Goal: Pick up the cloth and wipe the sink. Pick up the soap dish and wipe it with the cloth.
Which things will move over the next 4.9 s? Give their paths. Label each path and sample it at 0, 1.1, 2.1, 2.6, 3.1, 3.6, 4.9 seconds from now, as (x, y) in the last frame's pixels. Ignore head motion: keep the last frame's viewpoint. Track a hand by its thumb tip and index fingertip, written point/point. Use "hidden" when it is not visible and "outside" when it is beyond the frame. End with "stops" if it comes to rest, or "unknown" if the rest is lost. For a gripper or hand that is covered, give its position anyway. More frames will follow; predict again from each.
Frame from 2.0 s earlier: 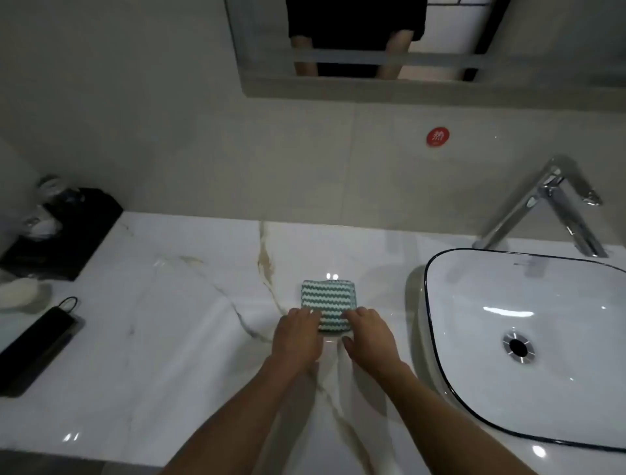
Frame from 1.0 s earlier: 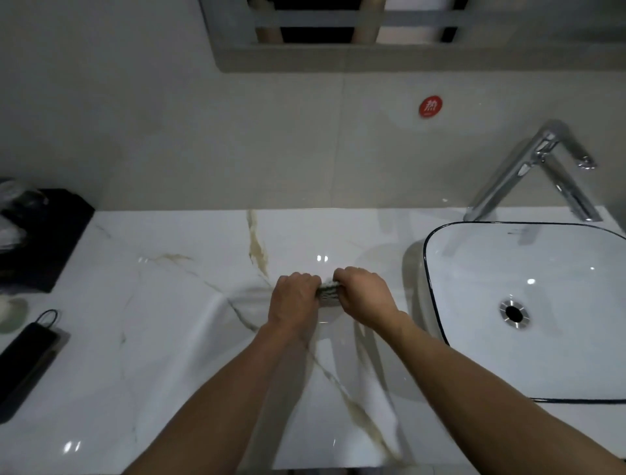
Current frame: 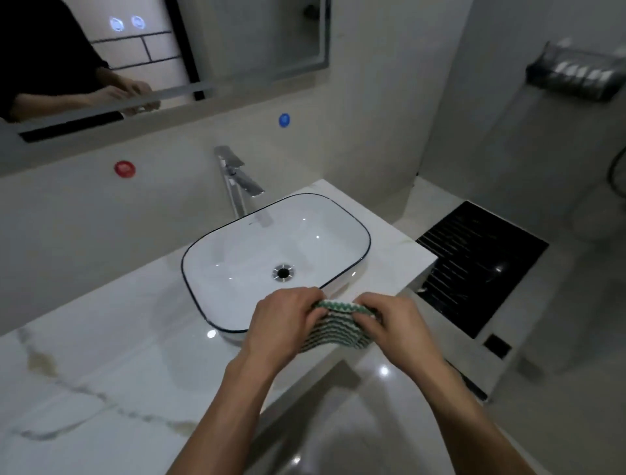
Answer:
green and white zigzag cloth: (337, 325) (551, 196) (575, 113) (561, 81) (565, 67) (575, 54) (553, 38)
white soap dish with clear lid: (561, 68) (561, 68) (561, 68) (561, 68) (561, 68) (561, 68) (569, 47)
left hand: (326, 302)/(324, 300) (545, 185)/(543, 186) (574, 108)/(569, 109) (560, 81)/(558, 82) (564, 67)/(562, 68) (573, 54)/(569, 56) (551, 38)/(556, 35)
right hand: (355, 313)/(353, 315) (563, 200)/(563, 200) (583, 114)/(583, 114) (569, 85)/(570, 83) (572, 69)/(572, 68) (581, 52)/(581, 53) (574, 48)/(577, 48)

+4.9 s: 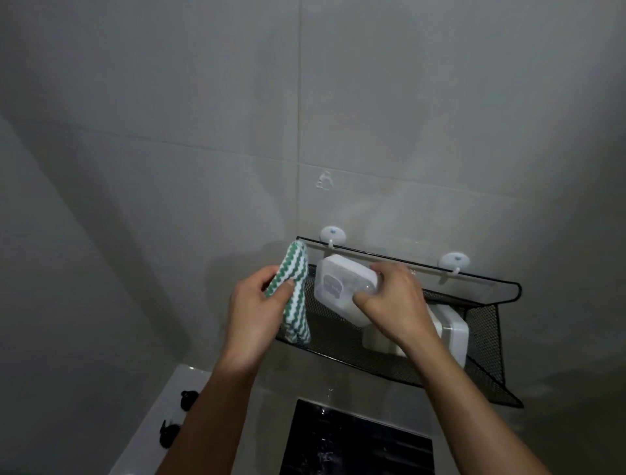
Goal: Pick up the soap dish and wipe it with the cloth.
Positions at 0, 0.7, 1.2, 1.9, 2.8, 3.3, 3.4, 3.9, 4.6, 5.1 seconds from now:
green and white zigzag cloth: (293, 291) (410, 273) (391, 287) (412, 273) (399, 265) (404, 272) (401, 271) (401, 272) (425, 264) (388, 301)
white soap dish with clear lid: (345, 289) (432, 303) (431, 314) (439, 311) (448, 289) (444, 268) (438, 267) (424, 311) (435, 314) (446, 311)
left hand: (290, 281)/(298, 270) (432, 312)/(444, 282) (394, 276)/(409, 259) (410, 269)/(426, 249) (396, 259)/(414, 236) (401, 283)/(407, 248) (407, 287)/(401, 249) (410, 295)/(417, 262) (419, 265)/(434, 264) (398, 277)/(418, 267)
right hand: (358, 293)/(363, 276) (414, 318)/(415, 291) (443, 327)/(440, 293) (453, 315)/(454, 295) (478, 303)/(463, 289) (462, 290)/(450, 276) (455, 293)/(446, 273) (449, 294)/(442, 287) (462, 302)/(446, 288) (477, 302)/(458, 293)

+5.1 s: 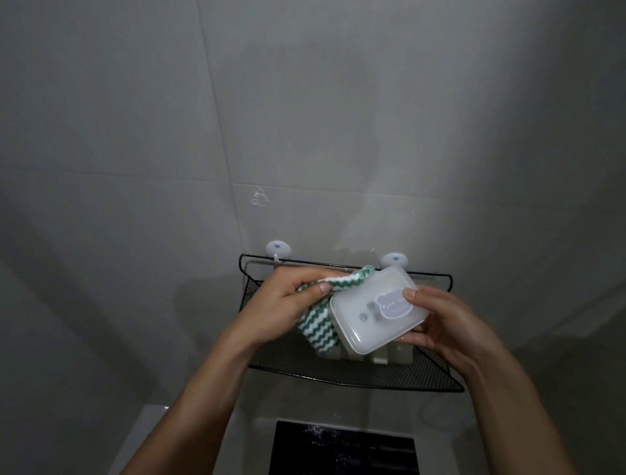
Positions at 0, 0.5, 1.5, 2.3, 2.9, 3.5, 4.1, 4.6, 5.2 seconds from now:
green and white zigzag cloth: (321, 309) (324, 298) (310, 261) (331, 254) (343, 254) (336, 274) (306, 326) (289, 282) (327, 257)
white soap dish with clear lid: (379, 310) (385, 286) (360, 267) (364, 257) (367, 288) (363, 281) (346, 280) (355, 285) (360, 285)
left hand: (328, 284)/(346, 272) (324, 274)/(339, 259) (324, 290)/(306, 253) (351, 299)/(363, 260) (368, 273)/(385, 252) (332, 294)/(335, 261) (323, 290)/(320, 263) (284, 256)/(291, 250) (315, 279)/(329, 255)
right hand: (402, 298)/(390, 291) (409, 278)/(398, 275) (371, 276)/(370, 257) (372, 273)/(373, 243) (363, 282)/(363, 255) (378, 284)/(370, 265) (361, 286)/(363, 270) (369, 286)/(374, 285) (380, 284)/(371, 271)

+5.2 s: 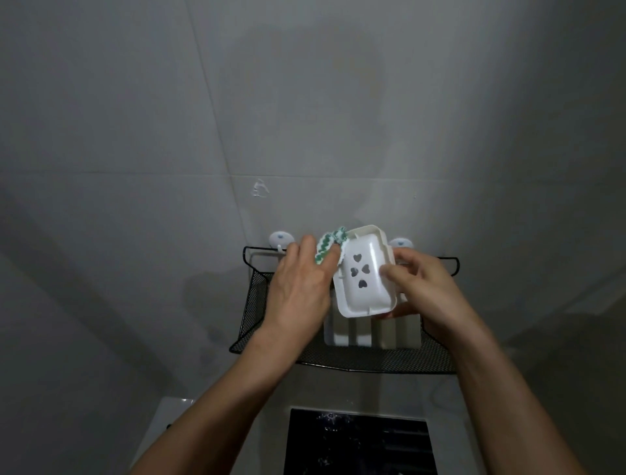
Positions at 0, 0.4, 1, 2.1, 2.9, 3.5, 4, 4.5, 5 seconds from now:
green and white zigzag cloth: (330, 245) (339, 273) (348, 264) (324, 253) (351, 279) (367, 286) (335, 253) (335, 275) (376, 304)
white soap dish with clear lid: (364, 271) (372, 279) (377, 243) (366, 257) (355, 251) (355, 256) (365, 263) (369, 265) (373, 264)
left hand: (318, 267)/(331, 243) (341, 290)/(348, 283) (348, 300)/(355, 278) (318, 267)/(323, 276) (346, 283)/(356, 276) (364, 298)/(369, 284) (334, 272)/(337, 278) (354, 312)/(354, 305) (377, 310)/(389, 296)
right hand: (384, 269)/(374, 257) (386, 263)/(374, 258) (393, 239)/(392, 226) (377, 251)/(380, 251) (374, 256)/(377, 243) (381, 247)/(373, 243) (374, 268)/(371, 263) (380, 277)/(382, 265) (382, 272)/(382, 259)

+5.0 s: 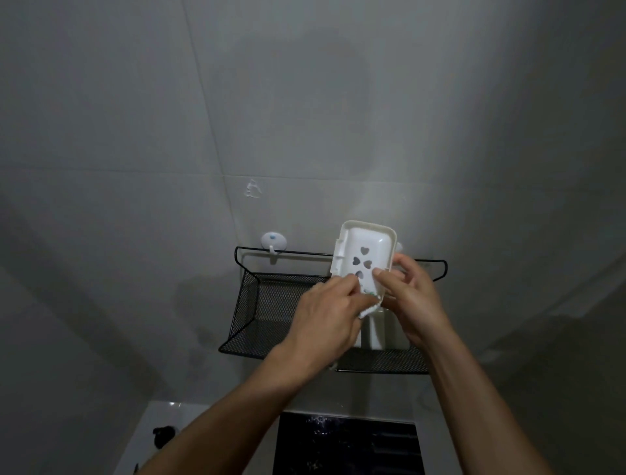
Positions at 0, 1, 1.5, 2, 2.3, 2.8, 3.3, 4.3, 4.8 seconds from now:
green and white zigzag cloth: (366, 304) (331, 222) (361, 253) (357, 247) (364, 267) (337, 290) (325, 337) stops
white soap dish with clear lid: (364, 264) (363, 264) (371, 263) (368, 258) (381, 260) (395, 262) (364, 263) (349, 279) (339, 286)
left hand: (367, 309)/(379, 296) (338, 234)/(333, 223) (347, 291)/(382, 271) (374, 276)/(386, 259) (358, 299)/(372, 295) (324, 297)/(337, 292) (322, 276)/(316, 256) (319, 291)/(314, 249) (299, 240)/(313, 257)
right hand: (373, 273)/(373, 260) (374, 272)/(373, 256) (380, 298)/(373, 260) (379, 279)/(369, 254) (392, 287)/(387, 257) (402, 289)/(411, 245) (381, 299)/(372, 247) (376, 311)/(373, 266) (368, 321)/(369, 265)

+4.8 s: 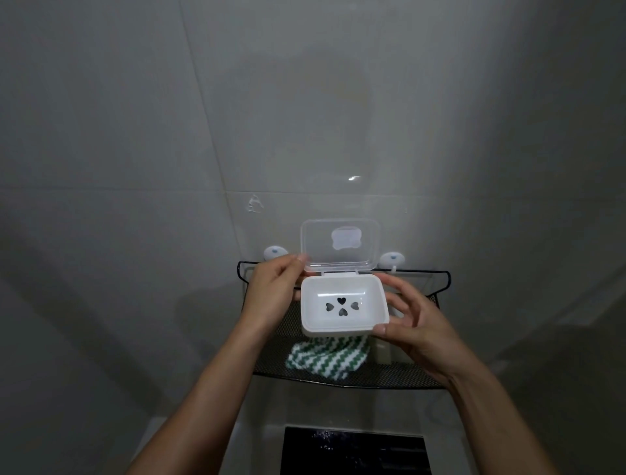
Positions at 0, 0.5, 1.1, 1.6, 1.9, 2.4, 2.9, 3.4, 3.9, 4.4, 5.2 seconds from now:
green and white zigzag cloth: (329, 356) (329, 356) (343, 351) (294, 317) (312, 267) (304, 278) (350, 312) (354, 301) (332, 296) (330, 300) (350, 291)
white soap dish with clear lid: (343, 300) (348, 301) (370, 293) (363, 291) (342, 290) (341, 293) (331, 284) (345, 277) (351, 289) (360, 293) (349, 305)
left hand: (302, 254)/(316, 271) (316, 291)/(311, 272) (337, 371)/(343, 330) (285, 303)/(282, 300) (316, 278)/(309, 260) (327, 286)/(329, 280) (366, 274)/(356, 272) (378, 307)/(370, 284) (341, 305)/(345, 301) (332, 312)/(337, 303) (354, 296)/(352, 279)
right hand: (373, 336)/(372, 278) (379, 329)/(375, 281) (398, 303)/(387, 290) (390, 302)/(382, 288) (365, 301)/(359, 287) (355, 303)/(352, 276) (367, 287)/(352, 270) (377, 282)/(364, 264) (374, 290)/(362, 281) (387, 292)/(374, 284) (367, 307)/(353, 294)

